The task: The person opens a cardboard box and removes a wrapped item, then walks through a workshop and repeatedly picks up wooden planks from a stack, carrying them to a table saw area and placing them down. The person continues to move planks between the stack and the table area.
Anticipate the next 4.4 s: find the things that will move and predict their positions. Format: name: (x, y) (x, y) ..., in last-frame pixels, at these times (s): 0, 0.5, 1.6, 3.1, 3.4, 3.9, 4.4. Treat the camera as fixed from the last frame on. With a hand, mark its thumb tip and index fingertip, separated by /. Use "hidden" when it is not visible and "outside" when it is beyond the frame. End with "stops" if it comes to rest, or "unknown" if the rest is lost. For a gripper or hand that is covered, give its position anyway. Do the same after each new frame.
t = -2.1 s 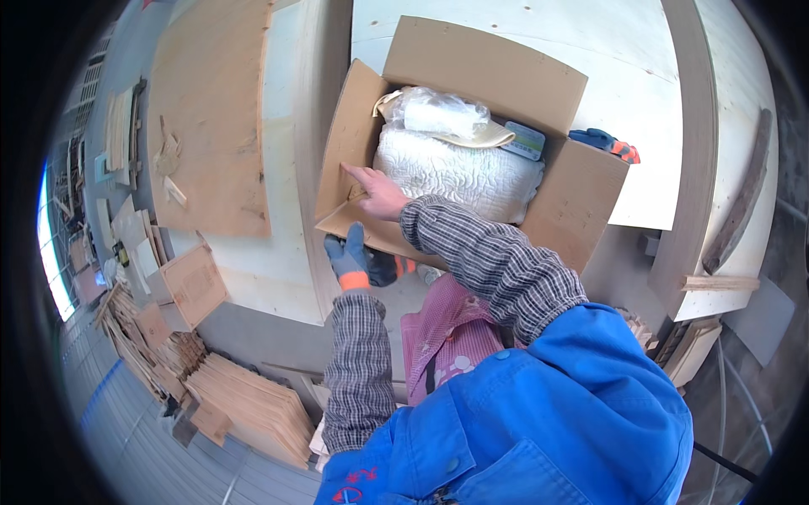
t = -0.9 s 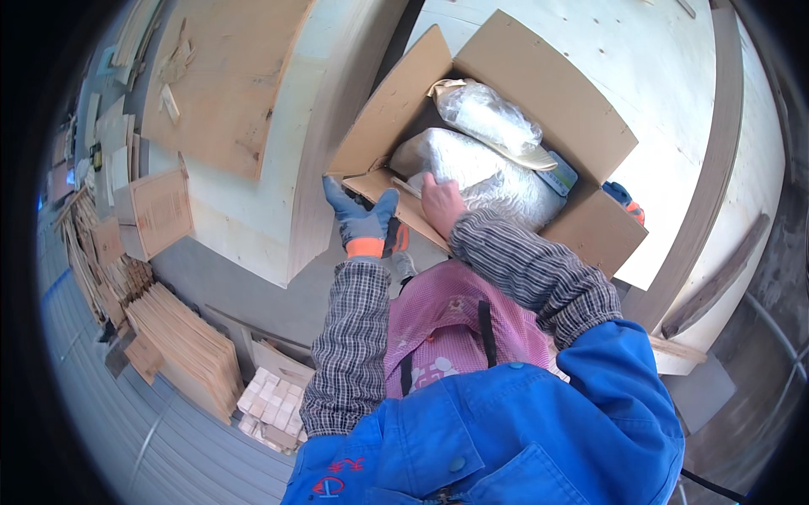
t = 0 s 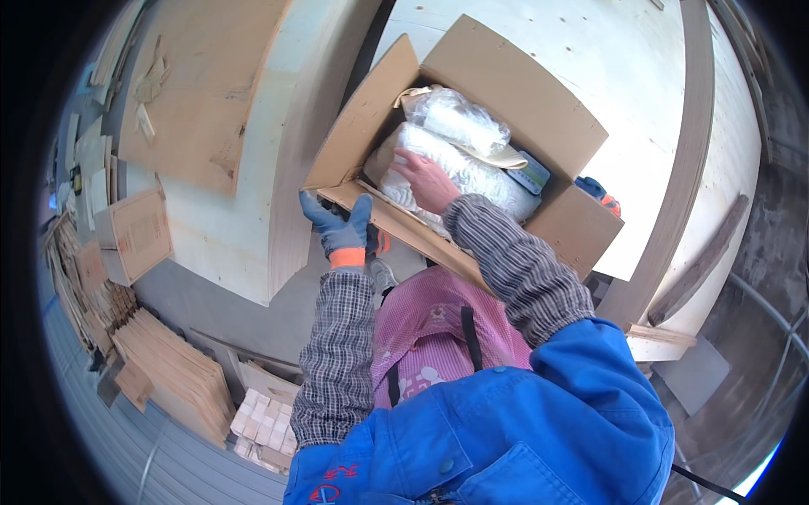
cardboard box with dark printed label: (458, 167) (472, 170) (475, 159) (465, 172) (478, 185) (476, 185) (456, 169)
single gray and orange work glove: (377, 241) (381, 234) (383, 269) (308, 252) (309, 261) (310, 274) (311, 284)
left hand: (365, 200)/(307, 191) (360, 179)/(301, 187) (375, 236)/(364, 213) (304, 189)/(305, 185) (336, 235)/(329, 214) (350, 218)/(349, 196) (285, 244)/(276, 237)
right hand: (414, 184)/(396, 165) (582, 190)/(590, 175) (543, 182)/(565, 160) (484, 290)/(481, 293) (461, 312)/(458, 299) (577, 243)/(574, 234) (585, 169)/(600, 170)

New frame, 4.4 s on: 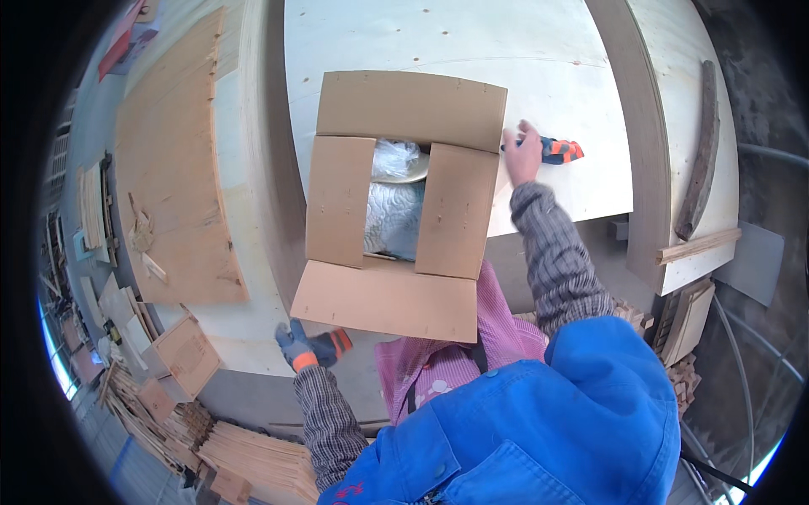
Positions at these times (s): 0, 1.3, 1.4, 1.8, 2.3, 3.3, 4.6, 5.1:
cardboard box with red-lettered tape: (183, 357) (183, 357) (183, 357) (183, 357) (183, 357) (183, 357) (178, 356) (173, 379)
pair of blue and orange work gloves: (554, 150) (558, 182) (549, 265) (363, 361) (300, 485) (226, 463) (185, 379) (173, 392)
single gray and orange work glove: (331, 346) (383, 357) (383, 374) (358, 429) (337, 476) (251, 461) hidden hidden
left hand: (295, 322)/(288, 319) (371, 333)/(365, 318) (367, 348)/(360, 336) (353, 413)/(354, 403) (310, 479)/(307, 468) (230, 456)/(225, 452) (175, 373)/(174, 366) (189, 420)/(191, 420)
right hand: (504, 133)/(523, 124) (565, 197)/(557, 198) (556, 247)/(558, 245) (390, 357)/(380, 352) (304, 481)/(303, 473) (200, 450)/(196, 450) (186, 376)/(185, 369) (169, 384)/(168, 377)

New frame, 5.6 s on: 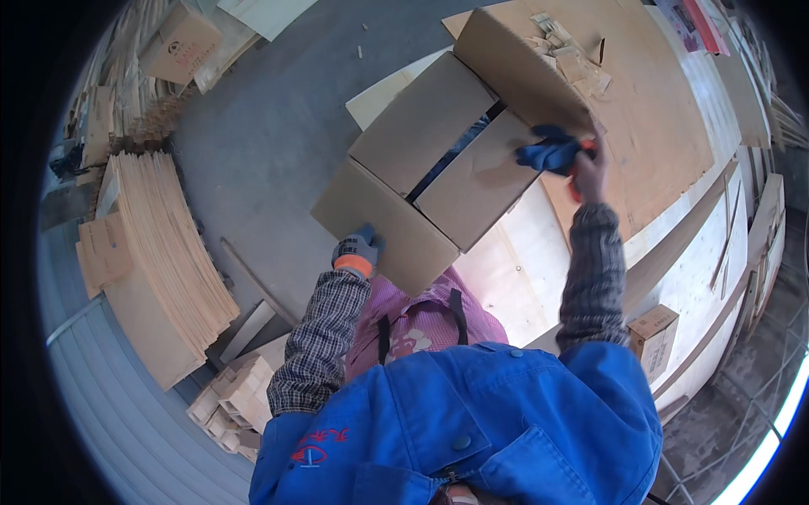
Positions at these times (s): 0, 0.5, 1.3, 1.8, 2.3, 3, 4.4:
cardboard box with red-lettered tape: (442, 154) (452, 153) (458, 181) (452, 180) (451, 170) (450, 170) (454, 151)
pair of blue and orange work gloves: (556, 154) (543, 99) (499, 123) (440, 202) (444, 202) hidden hidden
left hand: (382, 241)/(371, 233) (421, 211)/(406, 200) (514, 297)/(504, 276) (516, 302)/(511, 285) (516, 302)/(516, 285) (513, 297)/(507, 284) (404, 232)/(406, 216)
right hand: (573, 155)/(583, 120) (570, 88)/(569, 68) (530, 112)/(502, 93) (452, 235)/(449, 225) (426, 211)/(446, 227) (413, 197)/(420, 205) (550, 156)/(527, 171)

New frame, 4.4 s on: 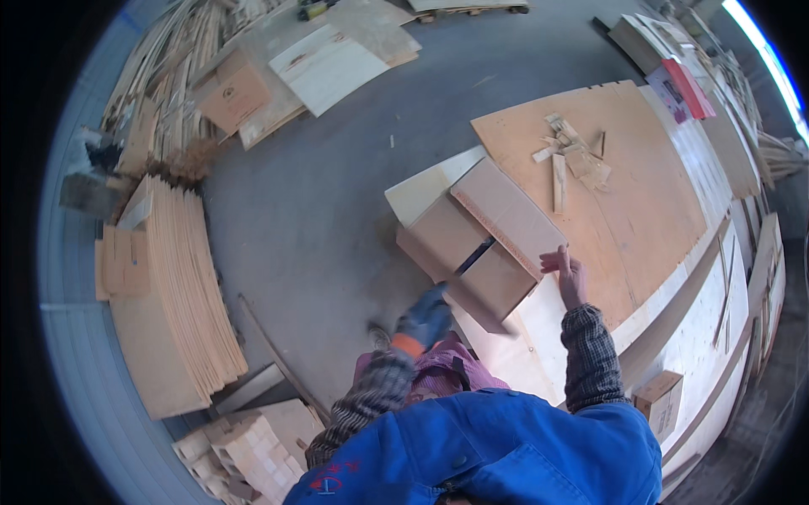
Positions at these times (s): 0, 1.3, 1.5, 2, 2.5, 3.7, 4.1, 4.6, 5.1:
single gray and orange work glove: hidden (290, 130) (324, 70) (409, 25) outside hidden hidden hidden hidden
left hand: (443, 311)/(444, 297) (258, 110)/(264, 111) (284, 85)/(284, 81) (416, 28)/(420, 28) outside outside outside outside outside
right hand: (564, 244)/(546, 258) (315, 119)/(321, 124) (352, 69)/(352, 74) (420, 10)/(419, 13) outside outside outside outside (592, 10)/(595, 16)

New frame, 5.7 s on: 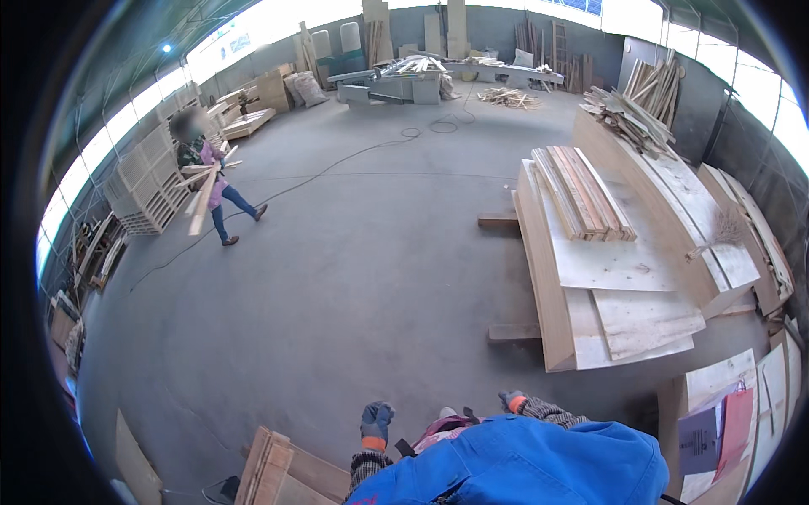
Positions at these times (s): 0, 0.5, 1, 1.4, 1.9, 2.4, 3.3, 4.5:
left hand: (387, 403)/(388, 403) (373, 355)/(372, 357) (357, 253)/(357, 259) (406, 225)/(405, 230) (424, 194)/(424, 200) (439, 147)/(437, 152) (465, 119)/(465, 123) (499, 94)/(498, 97)
right hand: (499, 398)/(504, 402) (474, 338)/(476, 346) (482, 335)/(480, 347) (489, 291)/(491, 302) (493, 233)/(490, 239) (504, 234)/(501, 238) (512, 156)/(511, 159) (533, 142)/(531, 145)

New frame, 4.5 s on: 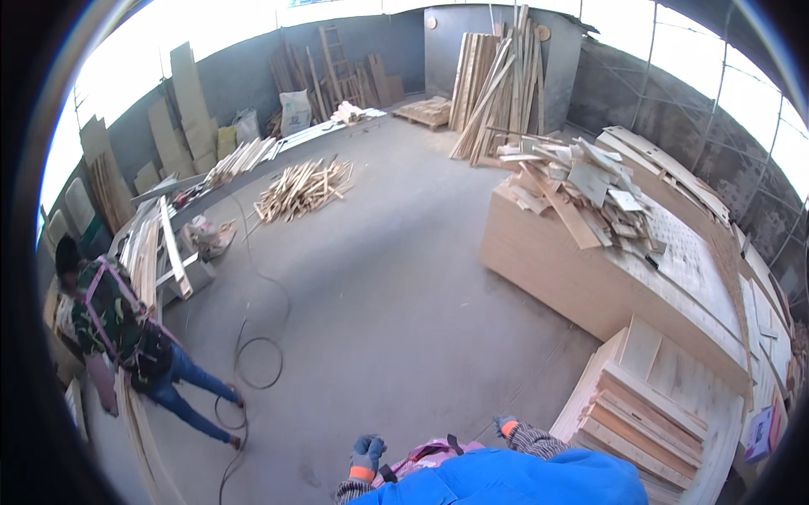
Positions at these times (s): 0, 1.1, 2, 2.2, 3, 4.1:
left hand: (377, 441)/(377, 443) (346, 259)/(347, 262) (324, 219)/(325, 228) (316, 216)/(317, 223) (313, 222)/(314, 226) (362, 154)/(363, 156)
right hand: (490, 418)/(491, 427) (450, 332)/(450, 341) (407, 237)/(409, 243) (396, 244)/(399, 251) (394, 250)/(400, 256) (421, 188)/(422, 193)

